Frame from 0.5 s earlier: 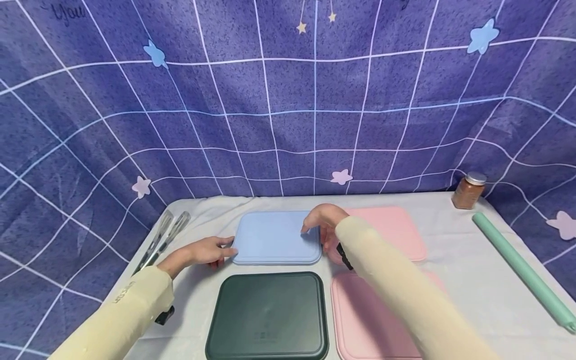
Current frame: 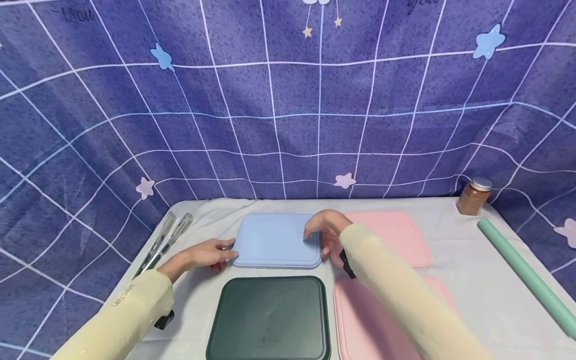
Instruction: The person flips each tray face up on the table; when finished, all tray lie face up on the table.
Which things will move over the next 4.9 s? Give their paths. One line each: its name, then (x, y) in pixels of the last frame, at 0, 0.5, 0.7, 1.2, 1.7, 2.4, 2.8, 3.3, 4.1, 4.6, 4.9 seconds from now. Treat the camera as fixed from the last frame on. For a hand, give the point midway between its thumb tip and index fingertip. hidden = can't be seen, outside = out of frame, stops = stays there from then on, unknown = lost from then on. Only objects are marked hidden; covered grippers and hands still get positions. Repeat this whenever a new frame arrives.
light blue tray: (276, 240) (275, 241) (273, 238) (273, 236) (271, 231) (269, 224) (271, 223) (274, 220) (283, 224) (285, 224) (288, 222)
left hand: (230, 248) (229, 244) (226, 238) (227, 234) (226, 223) (228, 209) (231, 205) (234, 202) (250, 199) (252, 200) (259, 202)
right hand: (306, 239) (308, 242) (306, 242) (305, 240) (303, 239) (300, 238) (301, 239) (294, 215) (251, 177) (256, 175) (261, 176)

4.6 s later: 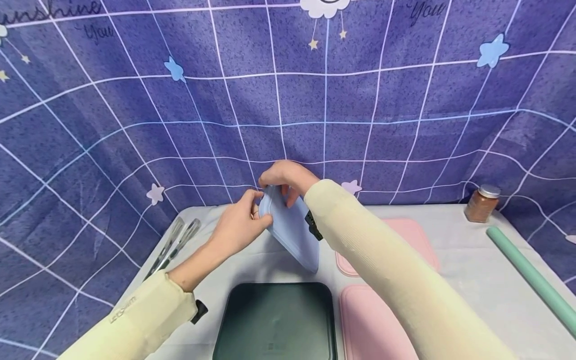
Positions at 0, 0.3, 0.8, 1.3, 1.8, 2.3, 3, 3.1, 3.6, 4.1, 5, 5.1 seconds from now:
light blue tray: (292, 229) (294, 227) (320, 222) (313, 219) (302, 222) (289, 229) (283, 228) (282, 230) (281, 236) (281, 242) (280, 247) (280, 248)
left hand: (260, 205) (266, 207) (255, 223) (258, 230) (248, 227) (235, 223) (230, 226) (230, 227) (231, 233) (232, 241) (233, 248) (234, 249)
right hand: (263, 181) (268, 181) (311, 173) (337, 178) (335, 191) (332, 213) (324, 221) (324, 222) (321, 231) (320, 236) stops

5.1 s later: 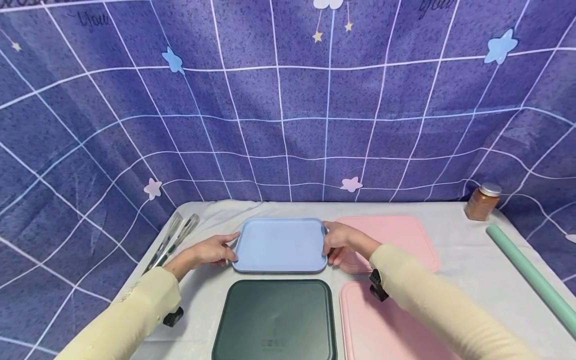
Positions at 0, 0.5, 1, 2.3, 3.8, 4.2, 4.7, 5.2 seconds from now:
left hand: (233, 245) (233, 247) (233, 247) (329, 247) (336, 245) (333, 233) (334, 227) (337, 223)
right hand: (318, 236) (318, 237) (318, 238) (419, 232) (416, 234) (413, 232) stops

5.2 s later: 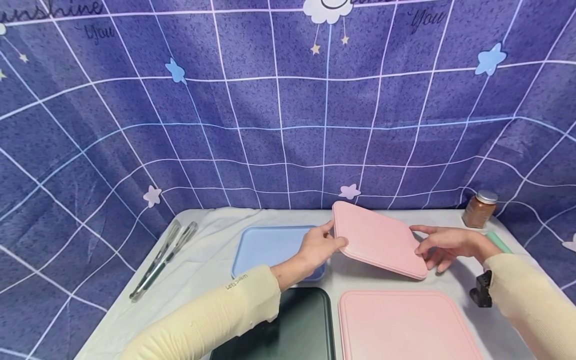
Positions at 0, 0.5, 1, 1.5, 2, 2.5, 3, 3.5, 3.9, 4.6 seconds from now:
pink tray: (379, 241) (379, 240) (380, 238) (382, 237) (381, 241) (380, 241) (404, 230) (431, 215) (412, 219) (392, 232)
left hand: (335, 229) (337, 227) (338, 225) (340, 223) (343, 222) (347, 221) (348, 228) (336, 234) (343, 233) (333, 234)
right hand: (407, 239) (407, 240) (408, 243) (373, 205) (337, 206) (343, 205) (370, 183) (440, 169) (439, 186) (429, 218)

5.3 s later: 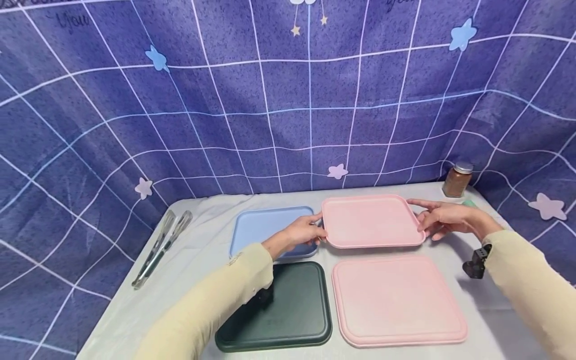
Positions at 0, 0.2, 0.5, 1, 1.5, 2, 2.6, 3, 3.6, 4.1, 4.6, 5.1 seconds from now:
dark green tray: (281, 307) (281, 307) (281, 307) (281, 307) (281, 307) (281, 307) (281, 307) (278, 300) (278, 301) (275, 300) (269, 287) (267, 278)
left hand: (320, 223) (319, 226) (317, 227) (318, 226) (300, 219) (222, 261) (222, 294) (221, 297) (218, 301) (213, 297) (210, 277) (218, 261)
right hand: (407, 214) (405, 218) (403, 218) (402, 218) (402, 218) (398, 211) (329, 265) (313, 279) (315, 294) (313, 290) (309, 286) (304, 278)

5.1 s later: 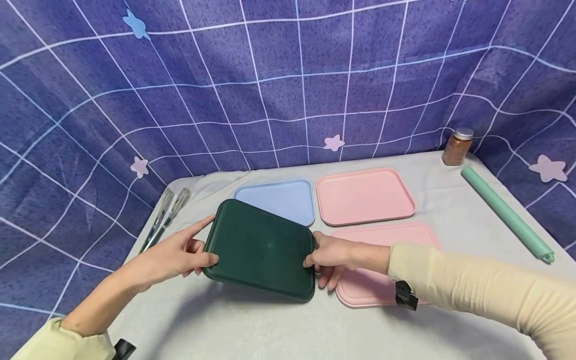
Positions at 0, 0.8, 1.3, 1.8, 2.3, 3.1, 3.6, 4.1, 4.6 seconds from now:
dark green tray: (260, 250) (268, 248) (275, 248) (280, 247) (297, 243) (299, 234) (282, 237) (265, 250) (257, 257)
left hand: (211, 235) (222, 228) (232, 226) (244, 224) (248, 241) (242, 246) (221, 241) (204, 243) (198, 251)
right hand: (300, 252) (254, 197) (241, 195) (250, 195) (275, 189) (324, 185) (325, 207) (315, 236) (306, 244)

